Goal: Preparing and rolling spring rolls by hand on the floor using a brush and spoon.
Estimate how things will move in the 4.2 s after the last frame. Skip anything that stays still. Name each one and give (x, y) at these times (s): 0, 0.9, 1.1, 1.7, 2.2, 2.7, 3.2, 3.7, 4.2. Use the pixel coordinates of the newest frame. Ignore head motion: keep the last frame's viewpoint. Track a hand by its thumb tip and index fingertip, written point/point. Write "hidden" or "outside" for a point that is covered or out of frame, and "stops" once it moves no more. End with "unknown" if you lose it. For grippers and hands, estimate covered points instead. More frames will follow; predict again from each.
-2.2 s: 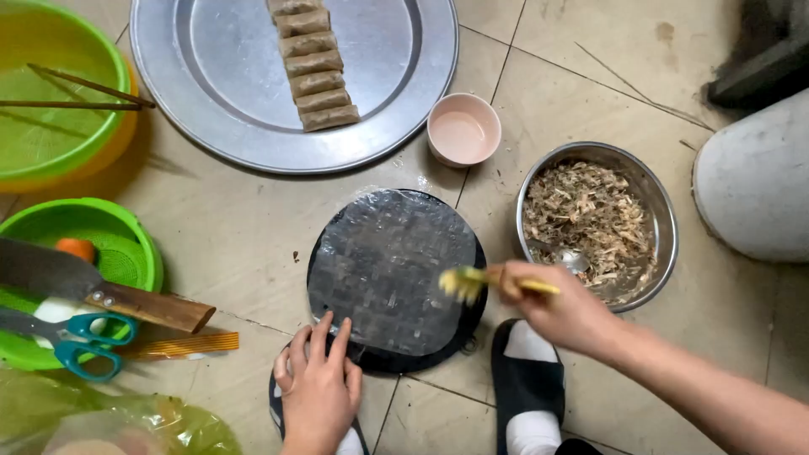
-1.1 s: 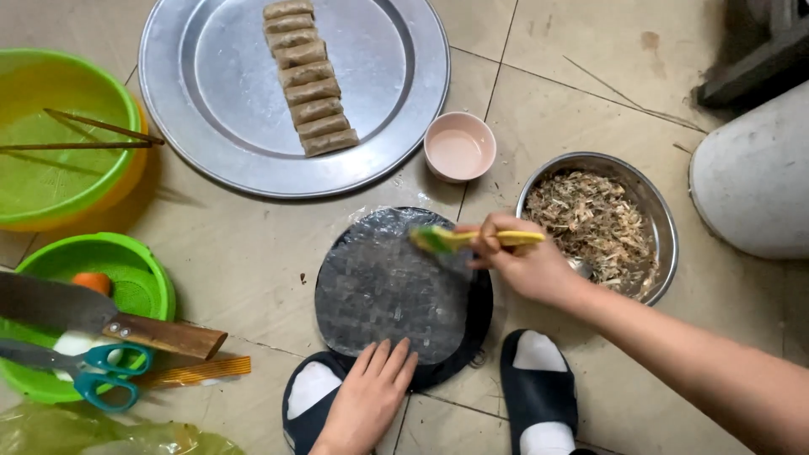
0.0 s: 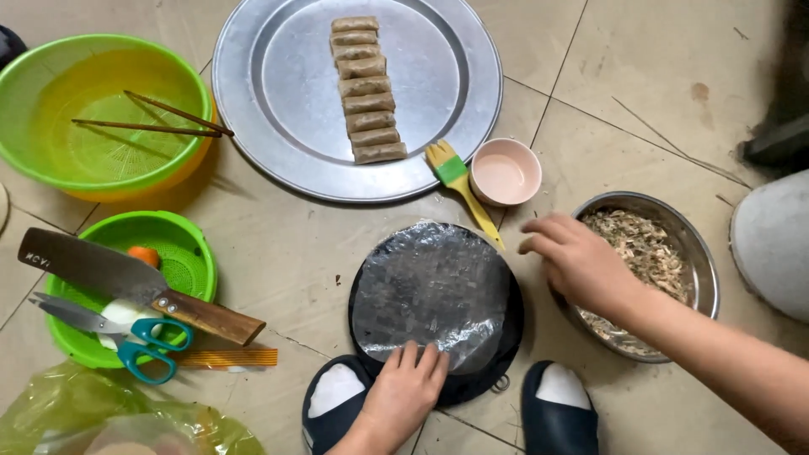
metal spoon: (615, 296) (615, 296) (615, 296) (645, 295) (634, 286) (654, 302) (638, 314) (664, 306) (665, 284)
left hand: (433, 375)/(441, 352) (453, 417)/(470, 384) (450, 405)/(462, 376) (445, 397)/(455, 376) (443, 398)/(455, 373) (436, 398)/(450, 372) stops
right hand: (550, 256)/(527, 250) (628, 290)/(624, 281) (630, 296)/(621, 287) (621, 283)/(625, 281) (594, 267)/(607, 244) (639, 289)/(644, 296) (649, 324)/(633, 310) (676, 321)/(663, 311) (674, 300)/(664, 296)

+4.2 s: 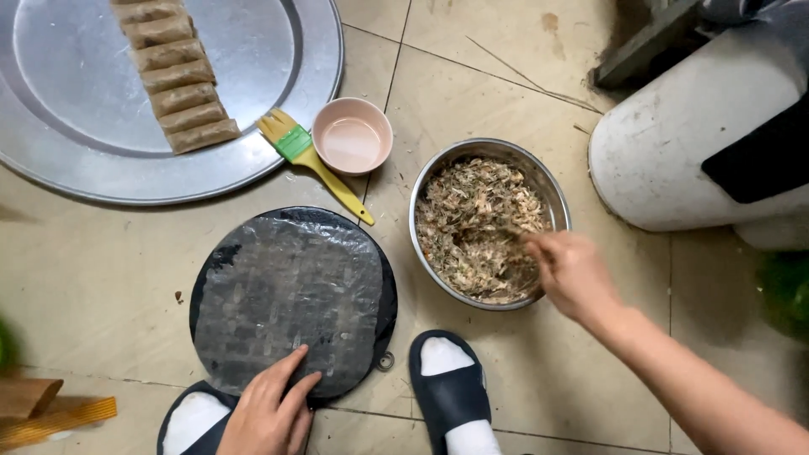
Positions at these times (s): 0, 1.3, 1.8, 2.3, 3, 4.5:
metal spoon: (506, 236) (483, 266) (505, 258) (497, 238) (502, 243) (340, 328)
left hand: (308, 402)/(315, 373) (310, 402)/(316, 369) (305, 401)/(312, 372) (304, 400)/(312, 372) (306, 399)/(315, 369) (275, 385)/(268, 354)
right hand: (525, 248)/(519, 244) (486, 266)/(477, 260) (518, 232)/(505, 239) (511, 238)/(501, 230) (498, 238)/(486, 247) (366, 328)/(354, 327)

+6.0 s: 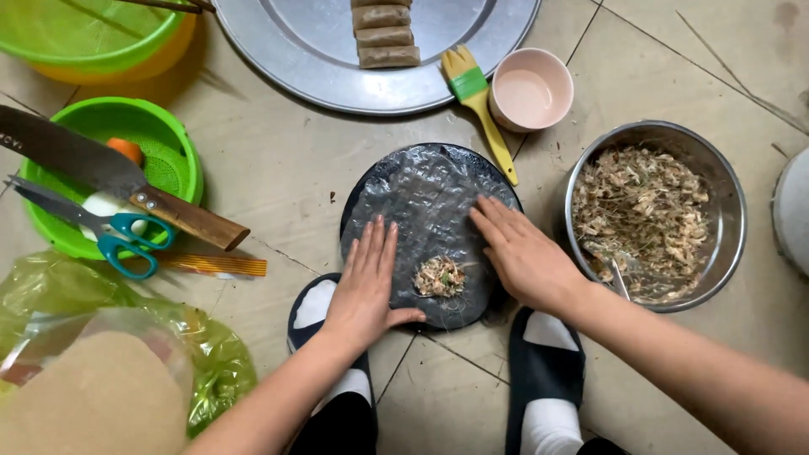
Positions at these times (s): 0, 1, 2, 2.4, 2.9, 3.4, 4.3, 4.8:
portion of spring roll filling: (439, 277) (439, 277) (440, 276) (441, 275) (441, 275) (443, 266) (444, 261) (445, 270)
left hand: (425, 324)/(395, 227) (393, 285)/(390, 212) (429, 299)/(430, 258) (405, 313)/(411, 282) (420, 322)/(416, 300) (427, 271)/(415, 270) (435, 280)/(435, 248) (431, 285)/(436, 258)
right hand: (486, 250)/(471, 209) (463, 290)/(462, 237) (457, 289)/(468, 268) (450, 328)/(458, 325) (450, 303)/(455, 308) (456, 302)/(444, 291) (450, 277)/(447, 251) (450, 282)/(448, 259)

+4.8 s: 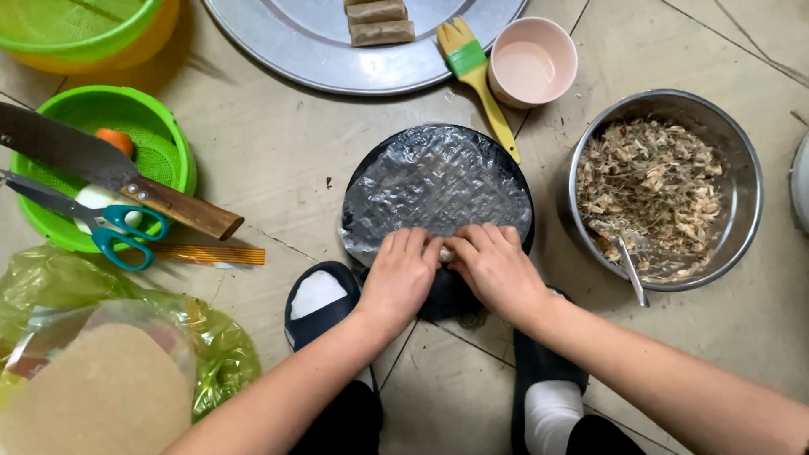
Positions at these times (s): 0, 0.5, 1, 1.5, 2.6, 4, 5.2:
translucent rice paper wrapper: (437, 206) (436, 205) (435, 200) (436, 196) (435, 197) (411, 194) (416, 197)
portion of spring roll filling: (446, 254) (442, 250) (459, 232) (437, 228) (424, 230) hidden hidden
left hand: (433, 270)/(437, 242) (432, 267)/(430, 229) (440, 238)/(449, 222) (455, 279)/(468, 227) (465, 275)/(478, 230) (429, 283)/(432, 216) (381, 244)/(376, 245)
right hand: (452, 267)/(449, 243) (452, 262)/(456, 238) (484, 240)/(478, 223) (501, 227)/(498, 241) (484, 229)/(515, 215) (446, 287)/(451, 219) (425, 274)/(402, 226)

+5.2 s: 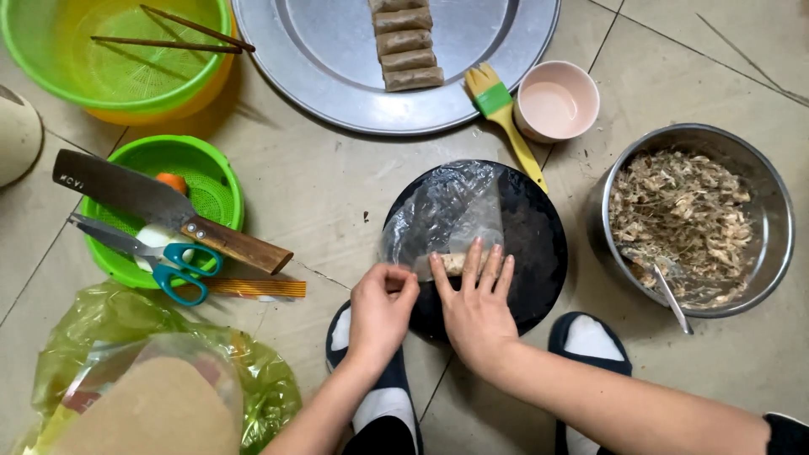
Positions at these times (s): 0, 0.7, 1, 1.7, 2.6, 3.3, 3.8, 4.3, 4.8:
translucent rice paper wrapper: (446, 230) (470, 227) (476, 228) (476, 226) (474, 227) (476, 226) (479, 240) (478, 234) (479, 233)
left hand: (416, 276)/(411, 277) (454, 276)/(452, 269) (474, 282)/(468, 257) (485, 283)/(492, 264) (476, 282)/(492, 263) (462, 276)/(472, 255) (470, 292)/(477, 272) (466, 260)/(463, 257) (463, 273)/(466, 253)
right hand: (458, 305)/(435, 258) (469, 323)/(475, 259) (475, 326)/(473, 283) (494, 251)/(514, 236) (501, 259)/(501, 247) (502, 269)/(493, 255) (497, 294)/(495, 277) (496, 264)/(505, 250) (501, 273)/(499, 255)

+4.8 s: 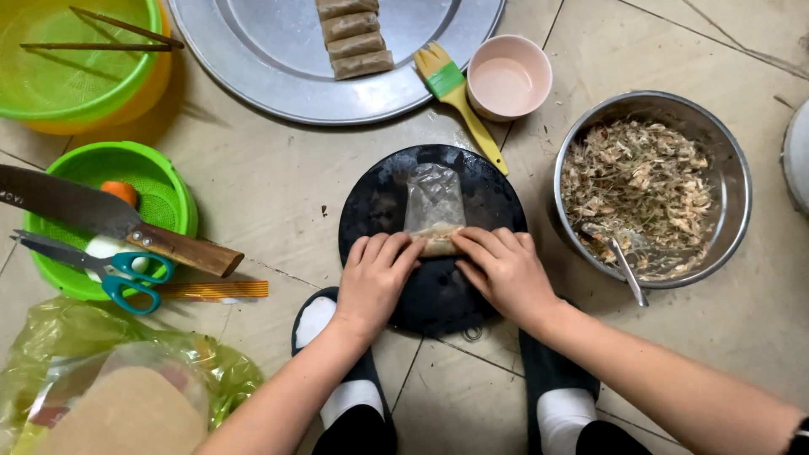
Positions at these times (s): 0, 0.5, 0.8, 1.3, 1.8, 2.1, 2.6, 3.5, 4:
translucent rice paper wrapper: (435, 219) (437, 221) (437, 241) (437, 235) (436, 229) (434, 230) (433, 226) (438, 234) (444, 223)
left hand: (422, 261)/(423, 240) (417, 258)/(424, 240) (416, 277)/(426, 261) (427, 261)/(428, 250) (423, 238)/(412, 232) (416, 247)/(416, 237) (417, 252)/(415, 225) (425, 242)/(429, 227) (432, 233)/(437, 218)
right hand: (459, 258)/(454, 239) (458, 255)/(450, 242) (458, 281)/(456, 260) (457, 262)/(454, 248) (457, 234)/(465, 227) (463, 252)/(448, 245) (452, 253)/(443, 233) (451, 229)/(458, 209) (476, 254)/(472, 240)

